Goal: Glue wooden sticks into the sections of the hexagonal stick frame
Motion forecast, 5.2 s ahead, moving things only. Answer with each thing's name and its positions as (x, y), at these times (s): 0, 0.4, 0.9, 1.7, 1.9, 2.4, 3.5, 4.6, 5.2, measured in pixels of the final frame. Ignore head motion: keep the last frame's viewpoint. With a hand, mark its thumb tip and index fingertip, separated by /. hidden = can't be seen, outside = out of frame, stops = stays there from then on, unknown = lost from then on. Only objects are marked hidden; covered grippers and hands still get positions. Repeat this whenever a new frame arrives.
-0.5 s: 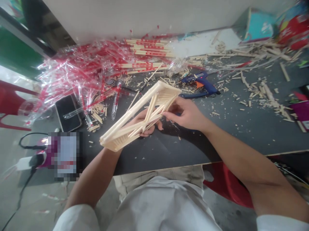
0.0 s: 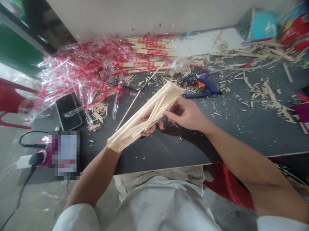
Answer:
hexagonal wooden stick frame: (146, 117) (147, 117) (156, 115) (161, 119) (160, 120) (159, 122) (163, 129) (164, 132) (164, 132)
left hand: (159, 119)/(163, 116) (159, 118)/(160, 120) (152, 102)/(150, 103) (142, 99)/(143, 99) (145, 100)/(142, 102) (141, 99)/(140, 107) (144, 97)/(146, 114) (149, 100)/(150, 117) (149, 101)/(150, 118)
right hand: (164, 114)/(162, 108) (163, 114)/(161, 108) (166, 104)/(166, 101) (175, 98)/(173, 100) (175, 99)/(173, 100) (174, 100)/(172, 102) (170, 104)/(173, 107) (170, 108)/(172, 110) (171, 108)/(172, 111)

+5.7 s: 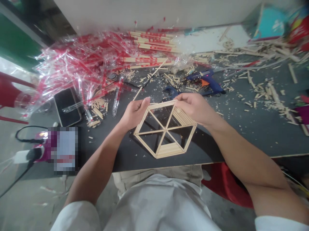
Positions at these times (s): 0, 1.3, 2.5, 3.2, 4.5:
left hand: (151, 97)/(148, 115) (149, 95)/(140, 112) stops
right hand: (173, 104)/(174, 108) (171, 99)/(169, 105) (174, 98)/(179, 109) (172, 97)/(187, 109) (166, 108)/(173, 112)

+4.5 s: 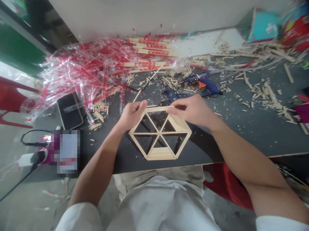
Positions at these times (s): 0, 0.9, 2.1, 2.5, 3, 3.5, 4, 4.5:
hexagonal wooden stick frame: (159, 133) (162, 134) (156, 156) (156, 156) (156, 155) (158, 154) (160, 145) (157, 135)
left hand: (148, 100)/(139, 115) (146, 97)/(146, 112) (167, 111)/(153, 124) (167, 111)/(152, 124) (167, 111)/(152, 123) (166, 111)/(155, 124) (157, 104)/(147, 118) (144, 106)/(140, 117)
right hand: (164, 110)/(172, 114) (177, 99)/(176, 109) (168, 126)/(158, 126) (167, 126)/(158, 127) (165, 128)/(158, 127) (165, 124)/(158, 128) (166, 116)/(160, 112) (178, 95)/(172, 96)

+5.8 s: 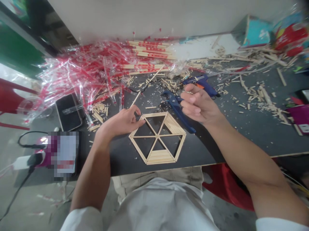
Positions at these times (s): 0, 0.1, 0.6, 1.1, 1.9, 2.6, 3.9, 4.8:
left hand: (143, 120)/(140, 117) (142, 114)/(138, 117) (136, 104)/(136, 107) (168, 121)/(166, 118) (170, 123)/(167, 125) (167, 121)/(165, 124) (163, 117)/(162, 119) (142, 104)/(144, 105)
right hand: (193, 96)/(184, 92) (193, 96)/(185, 92) (192, 98)/(184, 92) (178, 113)/(172, 104) (169, 121)/(165, 108) (167, 120)/(165, 107) (162, 115)/(165, 106) (175, 98)/(175, 106)

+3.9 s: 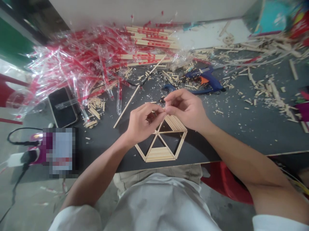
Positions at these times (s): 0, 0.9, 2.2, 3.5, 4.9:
hexagonal wooden stick frame: (157, 133) (157, 133) (156, 127) stops
blue-handled cutters: (170, 90) (170, 90) (219, 98) (212, 106) (212, 106)
thin wooden stick: (156, 65) (156, 65) (156, 65) (157, 65) (149, 106)
left hand: (164, 113)/(162, 115) (141, 99)/(143, 99) (148, 106)/(148, 105) (150, 84)/(154, 78) (136, 108)/(136, 108)
right hand: (162, 111)/(166, 102) (177, 93)/(176, 101) (196, 101)/(196, 95) (167, 101)/(170, 104) (170, 101)/(165, 99)

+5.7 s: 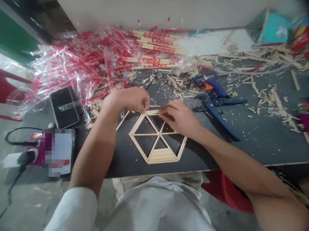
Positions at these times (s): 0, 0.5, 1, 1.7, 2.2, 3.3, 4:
left hand: (142, 112)/(143, 112) (145, 110)/(148, 111) (151, 112)/(150, 113) (150, 112)/(150, 115) (147, 112)/(149, 115) (159, 109)/(160, 108) (151, 105)/(155, 108)
right hand: (160, 115)/(159, 116) (159, 114)/(158, 116) (159, 114)/(159, 115) (163, 111)/(163, 114) (166, 109)/(166, 114) (167, 109)/(164, 111) (164, 113)/(161, 114)

